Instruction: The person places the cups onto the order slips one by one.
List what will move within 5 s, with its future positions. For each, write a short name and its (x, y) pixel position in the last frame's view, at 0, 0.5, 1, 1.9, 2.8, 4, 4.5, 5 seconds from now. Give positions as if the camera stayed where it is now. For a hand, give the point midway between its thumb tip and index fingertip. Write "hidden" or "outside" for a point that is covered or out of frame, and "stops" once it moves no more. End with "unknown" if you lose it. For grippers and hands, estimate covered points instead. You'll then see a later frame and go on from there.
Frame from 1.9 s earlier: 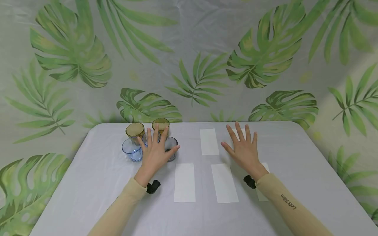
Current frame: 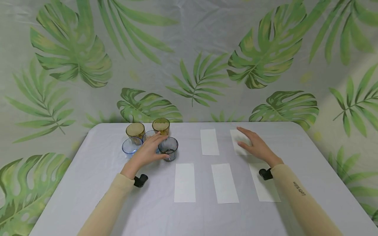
gray glass cup: (168, 149) (168, 149) (170, 147) (185, 142) (208, 138) (231, 137) (238, 135) (242, 135)
left hand: (171, 146) (172, 146) (173, 144) (188, 138) (211, 134) (235, 132) (242, 131) (244, 130)
right hand: (239, 135) (244, 137) (247, 139) (247, 142) unknown

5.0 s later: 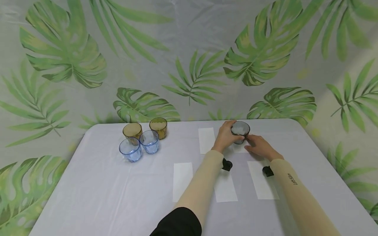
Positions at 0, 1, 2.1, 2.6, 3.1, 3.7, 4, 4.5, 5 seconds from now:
left hand: (242, 128) (240, 130) (206, 128) (184, 121) (168, 118) (164, 121) stops
right hand: (246, 140) (246, 141) (246, 141) (249, 140) (250, 133) (244, 128) (238, 128) (227, 129) (219, 131)

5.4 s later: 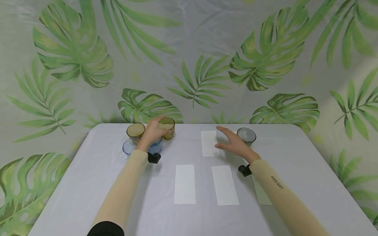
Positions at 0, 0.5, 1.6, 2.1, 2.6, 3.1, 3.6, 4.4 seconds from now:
amber glass cup: (167, 128) (174, 126) (192, 131) (199, 132) (205, 134) (209, 136) (211, 138) (213, 139)
left hand: (171, 123) (178, 121) (196, 125) (202, 127) (209, 129) (213, 131) (215, 132) (216, 133)
right hand: (218, 136) (217, 138) (217, 143) stops

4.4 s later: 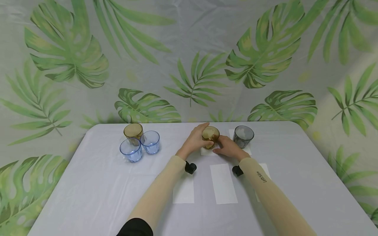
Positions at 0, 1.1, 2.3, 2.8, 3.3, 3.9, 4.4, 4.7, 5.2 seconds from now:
blue glass cup: (151, 142) (151, 142) (151, 142) (151, 142) (151, 142) (151, 142) (151, 143) (153, 141) (160, 141)
left hand: (214, 132) (205, 133) (182, 135) (166, 133) (158, 135) (156, 137) (155, 137) (156, 136) (164, 136)
right hand: (215, 144) (216, 144) (222, 144) (226, 147) (231, 152) (241, 156) (250, 162) (256, 166) (262, 172)

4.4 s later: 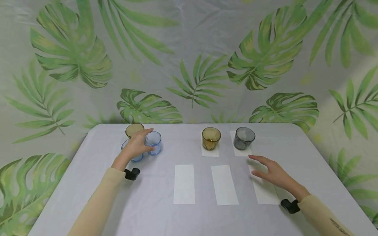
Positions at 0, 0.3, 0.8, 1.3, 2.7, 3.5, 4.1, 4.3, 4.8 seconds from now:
blue glass cup: (153, 143) (154, 141) (162, 141) (174, 145) (217, 157) (238, 165) (248, 170) (252, 171) (261, 175)
left hand: (157, 138) (158, 137) (166, 137) (178, 140) (222, 152) (242, 160) (253, 166) (257, 167) (266, 171)
right hand: (252, 163) (257, 167) (263, 173) (265, 179) (266, 178) stops

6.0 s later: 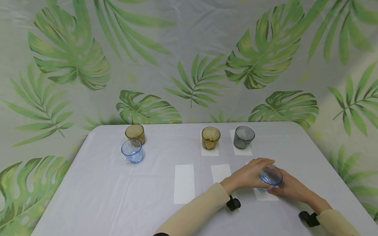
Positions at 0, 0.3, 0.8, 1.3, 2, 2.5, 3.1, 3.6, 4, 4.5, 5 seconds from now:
blue glass cup: (133, 151) (133, 151) (133, 151) (133, 151) (133, 151) (133, 151) (133, 151) (133, 151) (132, 152) (133, 152) (145, 150)
left hand: (274, 173) (270, 171) (254, 164) (226, 156) (179, 147) (144, 141) (132, 146) (133, 148) (133, 147) (135, 148) (146, 147)
right hand: (271, 177) (268, 177) (266, 178) (268, 177) (271, 173) (268, 170) (259, 165) (247, 165) (241, 165) (234, 168) (230, 171)

